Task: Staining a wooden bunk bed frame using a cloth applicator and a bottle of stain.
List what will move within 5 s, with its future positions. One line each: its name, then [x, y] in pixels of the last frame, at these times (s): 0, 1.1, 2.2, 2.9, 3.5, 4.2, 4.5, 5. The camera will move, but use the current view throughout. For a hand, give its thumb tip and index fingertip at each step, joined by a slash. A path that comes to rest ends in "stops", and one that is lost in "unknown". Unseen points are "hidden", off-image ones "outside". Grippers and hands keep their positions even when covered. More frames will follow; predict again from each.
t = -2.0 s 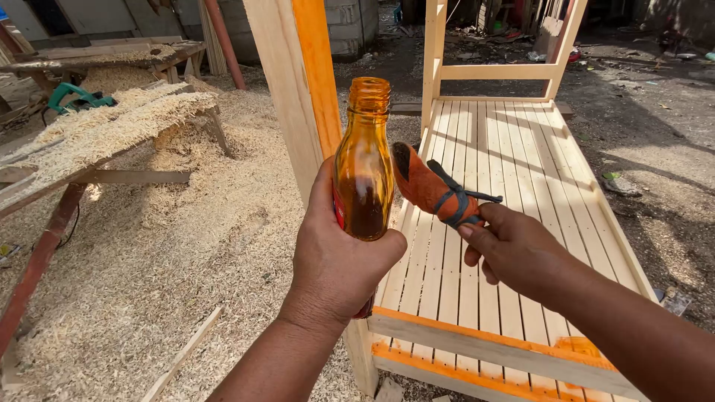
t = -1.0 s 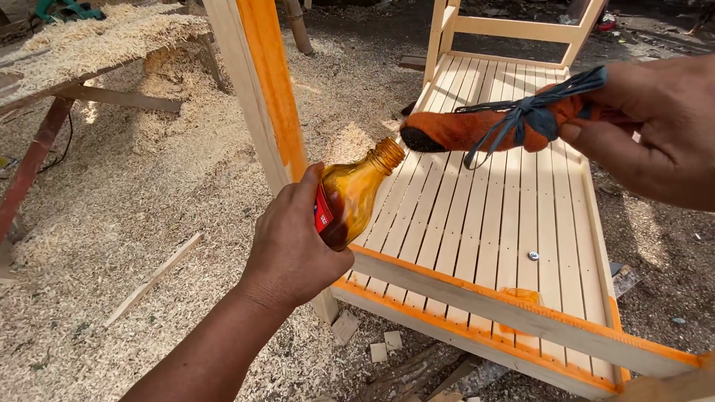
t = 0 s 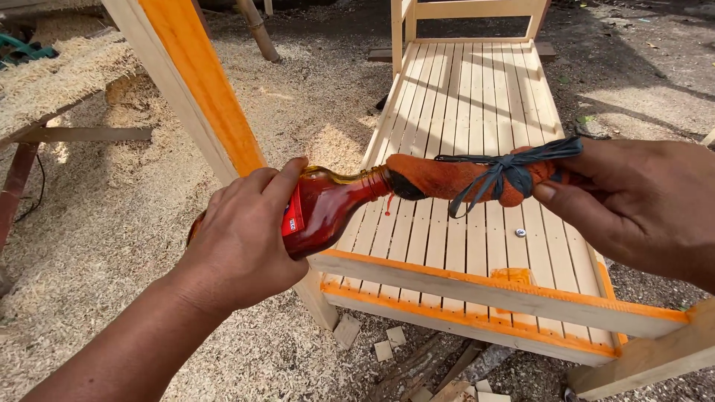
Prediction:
amber glass stain bottle: [293, 214] [245, 198] [223, 190] [212, 180] [199, 173] [193, 173] [194, 171] [163, 135]
orange cloth applicator with blue tie: [480, 179] [340, 235] [348, 264] [335, 250] [315, 227] [334, 250] [323, 237] [262, 8]
left hand: [292, 265]/[292, 158] [275, 218]/[246, 171] [251, 206]/[234, 167] [244, 195]/[222, 155] [233, 195]/[201, 141] [229, 199]/[186, 134] [229, 194]/[196, 135] [200, 160]/[164, 92]
right hand: [535, 192]/[538, 180] [350, 256]/[360, 271] [354, 280]/[363, 293] [342, 269]/[352, 286] [321, 243]/[332, 264] [341, 267]/[347, 283] [331, 256]/[339, 280] [280, 48]/[296, 79]

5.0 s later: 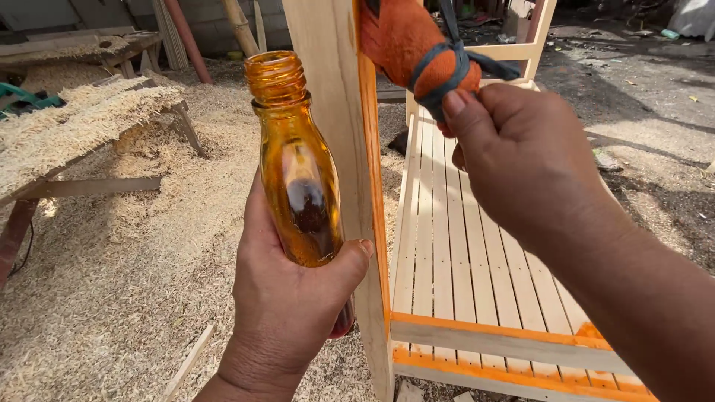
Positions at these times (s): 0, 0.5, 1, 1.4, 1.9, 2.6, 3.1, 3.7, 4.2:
amber glass stain bottle: [305, 212] [258, 142] [206, 76] [153, 14] [160, 60] [216, 65] outside outside outside
orange cloth applicator with blue tie: [425, 56] [438, 153] outside outside outside outside outside hidden hidden
left hand: [362, 243]/[297, 157] [310, 178]/[260, 96] [233, 124]/[208, 3] [179, 70]/outside [199, 103]/outside [264, 95]/outside outside outside outside
right hand: [450, 101]/[446, 134] [471, 205]/[453, 234] outside outside outside outside outside outside outside

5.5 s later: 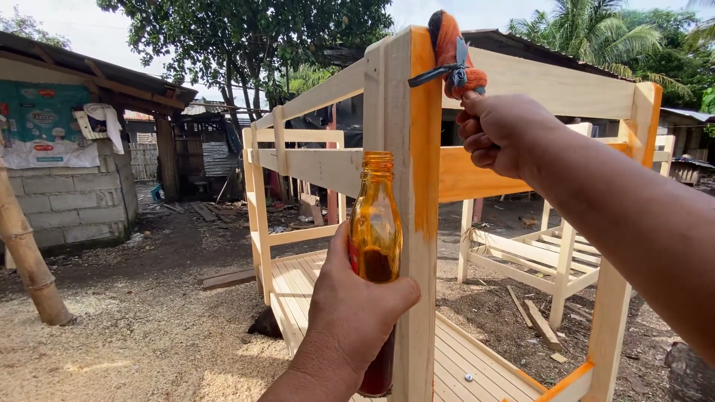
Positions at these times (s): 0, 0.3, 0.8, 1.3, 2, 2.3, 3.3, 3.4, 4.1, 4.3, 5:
amber glass stain bottle: [375, 266] [375, 264] [376, 272] [362, 278] [340, 283] [344, 290] [354, 304] [352, 307] [380, 349] [391, 376] outside
orange cloth applicator with blue tie: [455, 61] [450, 139] [449, 115] [447, 303] [432, 83] [435, 242] [442, 282] [442, 319] [462, 320] [508, 357] [595, 347]
left hand: [415, 283]/[363, 229] [412, 288]/[371, 229] [416, 288]/[371, 233] [402, 295]/[366, 238] [376, 300]/[316, 244] [376, 312]/[328, 249] [387, 327]/[347, 260] [384, 331]/[345, 265] [413, 373]/[360, 298] outside/[382, 324] outside/[404, 372]
right hand: [468, 93]/[467, 117] [458, 174]/[458, 197] [452, 158]/[450, 179] [455, 349]/[454, 365] [440, 142]/[439, 161] [445, 289]/[443, 298] [459, 326]/[466, 334] [458, 351]/[468, 362] [486, 360]/[490, 363] outside [674, 374]/outside

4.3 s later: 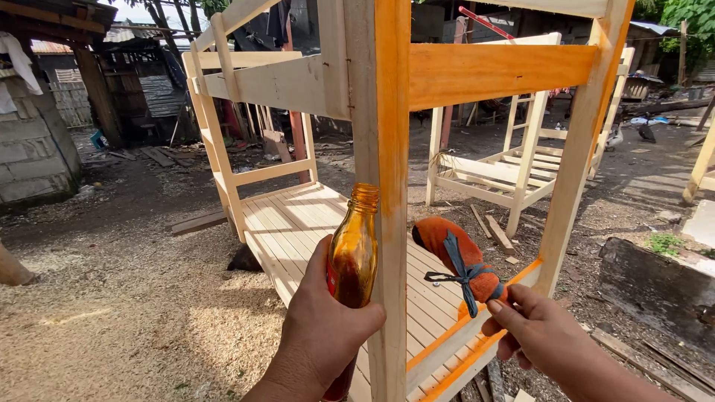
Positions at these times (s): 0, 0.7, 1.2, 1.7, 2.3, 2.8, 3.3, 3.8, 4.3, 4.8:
amber glass stain bottle: [350, 288] [396, 341] [412, 376] [396, 368] [354, 305] [364, 297] [345, 287] [327, 271] [327, 252] [322, 248]
orange cloth applicator with blue tie: [464, 262] [541, 243] [547, 301] [556, 319] [520, 310] [494, 243] [452, 246] [428, 283] [434, 142] [417, 246]
left hand: [380, 311]/[340, 242] [417, 376]/[365, 285] outside/[386, 314] outside/[393, 302] [352, 333]/[373, 253] [370, 335]/[347, 248] [375, 306]/[330, 246] [346, 297]/[318, 232] [346, 278]/[325, 218] [338, 274]/[315, 211]
right hand: [491, 300]/[493, 316] [606, 256]/[595, 290] [625, 300]/[621, 317] [616, 314]/[629, 341] [571, 308]/[577, 339] [557, 273]/[572, 283] [475, 280]/[479, 295] [444, 326]/[461, 338] [439, 182]/[447, 190] [422, 289]/[432, 296]

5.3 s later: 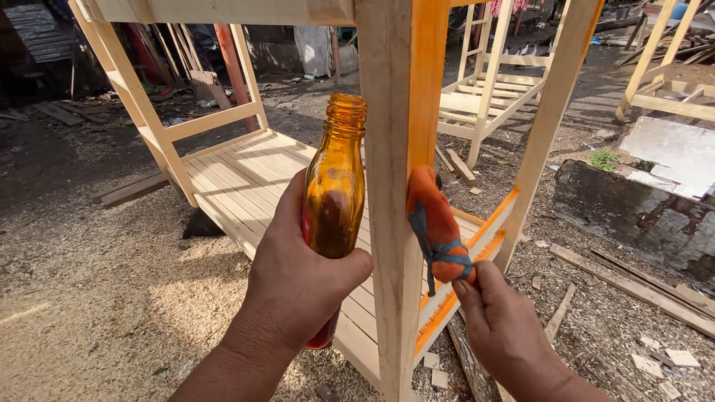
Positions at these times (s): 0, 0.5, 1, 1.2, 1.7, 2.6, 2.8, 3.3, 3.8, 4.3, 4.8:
amber glass stain bottle: [332, 223] [326, 225] [342, 223] [344, 229] [340, 232] [341, 229] [340, 240] [343, 251] [355, 256] stops
orange cloth applicator with blue tie: [439, 229] [449, 106] [439, 290] [464, 322] [439, 274] [427, 308] [439, 299] [437, 335] [437, 270] [428, 321] [496, 201]
left hand: [366, 261]/[329, 177] [361, 261]/[303, 174] [377, 258]/[339, 175] [377, 266]/[331, 180] [370, 274]/[328, 180] [370, 272]/[341, 179] [370, 285]/[345, 181] [369, 292]/[337, 188] [381, 299]/[347, 192] [380, 301]/[356, 199] [383, 296]/[345, 189]
right hand: [454, 282]/[462, 285] [461, 180]/[474, 195] [459, 337]/[466, 338] [483, 367]/[483, 369] [456, 297]/[443, 329] [441, 317]/[443, 361] [451, 308]/[451, 356] [446, 353]/[445, 388] [441, 300]/[429, 340] [436, 335]/[433, 377] [536, 241]/[505, 273]

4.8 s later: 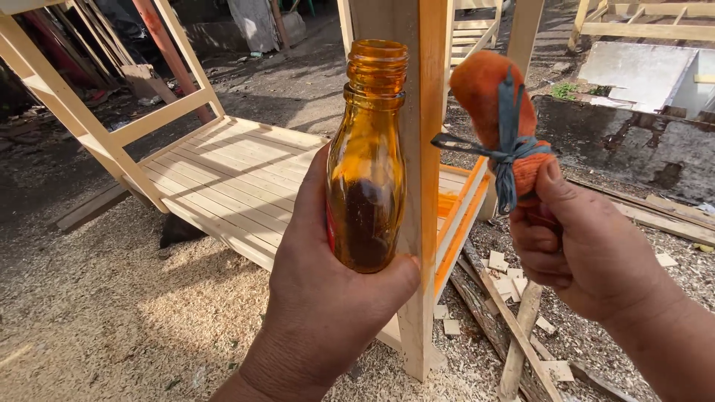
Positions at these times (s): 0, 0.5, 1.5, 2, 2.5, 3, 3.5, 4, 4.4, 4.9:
amber glass stain bottle: [365, 218] [366, 211] [426, 206] [431, 196] [418, 212] [420, 184] [400, 166] [394, 168] [388, 156] [383, 139]
orange cloth applicator with blue tie: [505, 132] [460, 306] [452, 290] [448, 306] [440, 315] [456, 267] [445, 267] [445, 312] [446, 249] outside
left hand: [410, 261]/[336, 146] [410, 255]/[347, 140] [472, 257]/[429, 160] [477, 251]/[423, 141] [466, 256]/[413, 157] [473, 232]/[419, 134] [457, 213]/[412, 132] [449, 208]/[400, 119] [445, 197]/[380, 100] [452, 179]/[370, 88]
right hand: [558, 167]/[527, 210] [478, 315]/[486, 347] [468, 301]/[488, 341] [457, 308]/[468, 346] [455, 324]/[461, 346] [460, 263]/[467, 298] [457, 276]/[452, 299] [456, 317]/[473, 345] [461, 249]/[479, 292] outside

